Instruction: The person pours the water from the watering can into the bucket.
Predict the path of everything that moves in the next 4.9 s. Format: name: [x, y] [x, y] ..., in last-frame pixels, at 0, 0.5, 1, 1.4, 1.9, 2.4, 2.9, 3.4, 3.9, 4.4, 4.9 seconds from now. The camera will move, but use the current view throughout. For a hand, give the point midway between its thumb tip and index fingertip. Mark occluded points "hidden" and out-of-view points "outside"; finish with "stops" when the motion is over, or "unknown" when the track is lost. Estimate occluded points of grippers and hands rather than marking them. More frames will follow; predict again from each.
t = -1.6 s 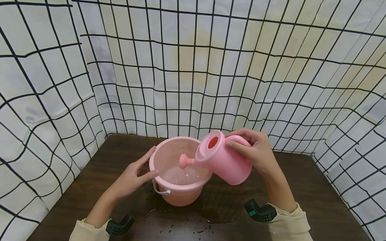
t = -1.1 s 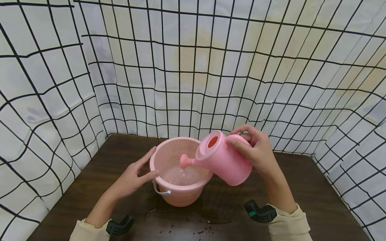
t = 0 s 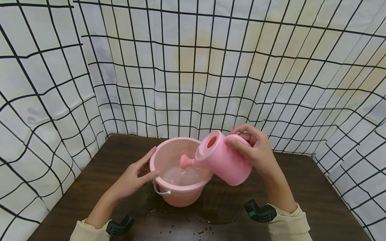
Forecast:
pink watering can: [224, 159] [224, 159] [224, 159] [223, 158] [222, 159] [222, 159] [219, 157] [215, 157] stops
right hand: [223, 139] [223, 140] [222, 139] [220, 139] [220, 139] [219, 139] [216, 139] [212, 139] [210, 138] [208, 137] [207, 137]

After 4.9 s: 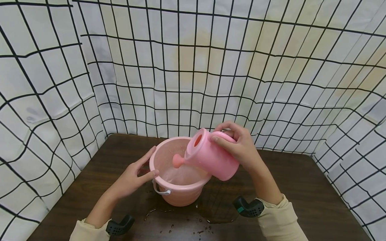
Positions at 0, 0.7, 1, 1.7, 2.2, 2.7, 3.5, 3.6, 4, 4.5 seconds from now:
pink watering can: [212, 155] [213, 155] [214, 155] [217, 156] [220, 157] [221, 158] [224, 159] [225, 159] [227, 159] [233, 161]
right hand: [207, 136] [208, 136] [212, 137] [220, 140] [225, 142] [229, 144] [236, 148] [236, 148] [239, 146] [245, 146]

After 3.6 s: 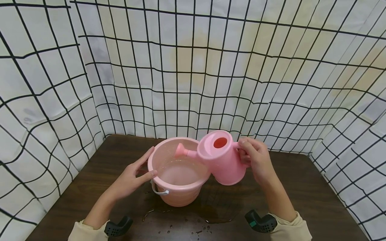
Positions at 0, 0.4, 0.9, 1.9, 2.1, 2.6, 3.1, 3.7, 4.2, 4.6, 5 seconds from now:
pink watering can: [223, 159] [225, 159] [231, 161] [239, 163] [240, 163] [241, 163] [244, 164] [246, 164] [248, 165] stops
right hand: [234, 148] [237, 146] [243, 146] [250, 149] [252, 150] [255, 150] [257, 151] [260, 153] [260, 154] [261, 156] [261, 157]

